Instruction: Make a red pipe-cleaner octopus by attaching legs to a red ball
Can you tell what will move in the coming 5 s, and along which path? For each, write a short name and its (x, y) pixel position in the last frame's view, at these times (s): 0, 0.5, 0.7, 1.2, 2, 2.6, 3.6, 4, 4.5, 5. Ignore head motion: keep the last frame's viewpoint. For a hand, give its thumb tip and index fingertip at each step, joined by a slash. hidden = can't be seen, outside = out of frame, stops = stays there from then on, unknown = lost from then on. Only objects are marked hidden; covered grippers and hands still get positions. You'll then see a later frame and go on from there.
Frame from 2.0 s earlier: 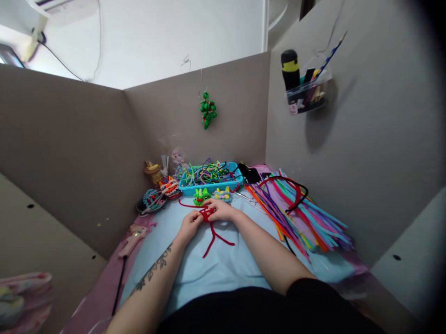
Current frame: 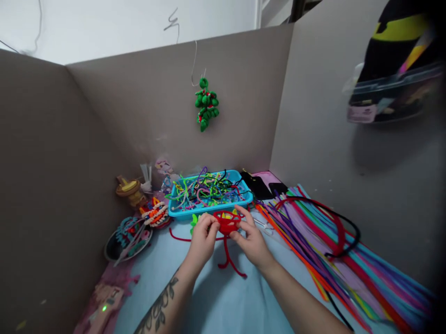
red pipe-cleaner octopus body: (226, 225) (223, 222) (228, 228) (226, 239) (230, 236) (230, 240) (233, 233) (228, 240) (210, 238) (191, 200)
left hand: (217, 222)/(216, 232) (216, 222)/(216, 230) (223, 232)/(225, 238) (220, 235)/(224, 240) (224, 238)/(226, 241) (223, 236)/(226, 241) (225, 232)/(225, 229) (221, 237)/(220, 245) (201, 236)/(203, 243) (183, 203)/(189, 206)
right hand: (231, 232)/(230, 232) (236, 230)/(239, 219) (226, 244)/(228, 240) (229, 250)/(229, 248) (229, 246)/(229, 244) (232, 250)/(232, 248) (232, 241)/(232, 240) (228, 251)/(229, 249) (214, 247)/(211, 244) (199, 196)/(198, 187)

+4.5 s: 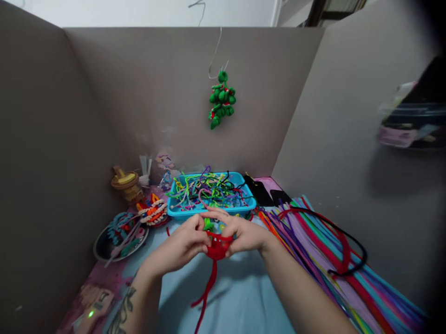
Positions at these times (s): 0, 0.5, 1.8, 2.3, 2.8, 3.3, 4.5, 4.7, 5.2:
red pipe-cleaner octopus body: (217, 247) (196, 202) (192, 210) (191, 215) (194, 220) (191, 214) (192, 206) (191, 208) (190, 213)
left hand: (208, 244)/(209, 252) (187, 205)/(192, 208) (187, 210)/(186, 196) (181, 207)/(185, 203) (187, 207)/(189, 208) (185, 205)/(185, 207) (183, 217)/(190, 213) (185, 219)/(193, 214) (180, 207)/(184, 207)
right hand: (223, 259)/(219, 254) (207, 199)/(204, 189) (206, 205)/(196, 204) (208, 203)/(201, 205) (209, 211)/(201, 213) (211, 205)/(202, 206) (204, 207)/(202, 207) (204, 210)/(200, 210) (201, 218)/(197, 207)

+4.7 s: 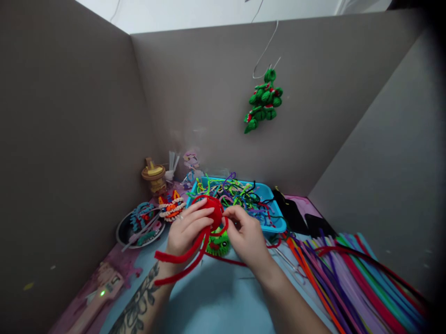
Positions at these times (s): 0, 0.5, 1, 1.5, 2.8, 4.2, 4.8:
left hand: (205, 225)/(214, 222) (202, 210)/(206, 211) (204, 218)/(210, 216) (205, 218)/(211, 216) (215, 220)/(213, 206) (220, 226)/(215, 208) (209, 212)/(210, 208)
right hand: (227, 220)/(222, 219) (222, 229)/(219, 214) (219, 236)/(213, 205) (230, 223)/(223, 199) (226, 223)/(224, 203) (225, 215)/(224, 217) (229, 212)/(231, 220)

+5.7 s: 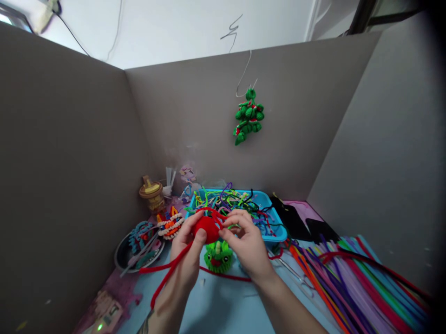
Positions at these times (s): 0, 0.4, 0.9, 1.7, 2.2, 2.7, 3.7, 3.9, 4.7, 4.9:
red pipe-cleaner octopus body: (208, 227) (212, 232) (215, 242) (218, 234) (214, 231) (213, 232) (213, 234) (214, 235) (205, 226) (204, 225)
left hand: (201, 227)/(199, 213) (212, 238)/(208, 220) (215, 247)/(209, 224) (212, 233)/(211, 228) (202, 225)/(203, 221) (199, 224)/(201, 225) (199, 227)/(202, 230) (201, 228)/(203, 230) (191, 222)/(194, 224) (190, 223)/(194, 225)
right hand: (220, 229)/(222, 229) (226, 229)/(227, 227) (229, 237)/(226, 239) (228, 226)/(228, 234) (220, 231)/(215, 230) (222, 233)/(219, 233) (216, 229)/(221, 226) (215, 231)/(221, 226) (214, 243)/(208, 242) (216, 240)/(215, 230)

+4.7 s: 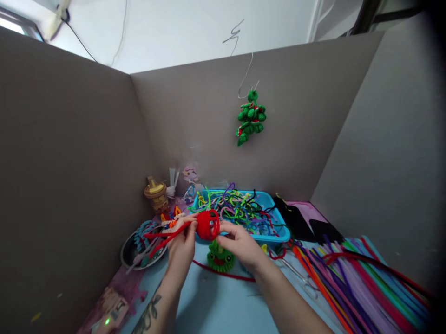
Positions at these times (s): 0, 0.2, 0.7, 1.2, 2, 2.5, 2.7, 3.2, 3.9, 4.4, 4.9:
red pipe-cleaner octopus body: (208, 225) (207, 224) (216, 228) (212, 228) (217, 234) (219, 236) (212, 229) (231, 252) (217, 233) (212, 230) (212, 244)
left hand: (195, 221)/(197, 223) (193, 222)/(197, 224) (205, 227)/(207, 229) (201, 222)/(203, 225) (222, 252)/(215, 233) (221, 252)/(215, 229) (215, 239)/(203, 216) (233, 271)/(230, 239) (218, 249)/(216, 228) (199, 224)/(204, 220) (201, 222)/(205, 220)
right hand: (217, 242)/(211, 240) (219, 239)/(218, 229) (232, 223)/(229, 230) (225, 234)/(218, 230) (224, 234)/(229, 218) (234, 230)/(232, 214) (236, 239)/(230, 219) (239, 221)/(244, 228) (224, 229)/(222, 228) (229, 223)/(229, 214) (228, 234)/(223, 239)

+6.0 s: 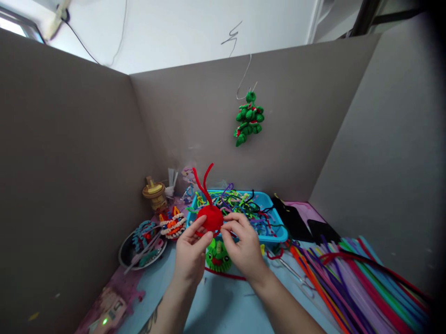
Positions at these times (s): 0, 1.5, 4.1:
red pipe-cleaner octopus body: (210, 221) (207, 222) (229, 225)
right hand: (226, 228)/(219, 233) (223, 229)/(222, 235) (236, 227)/(238, 235)

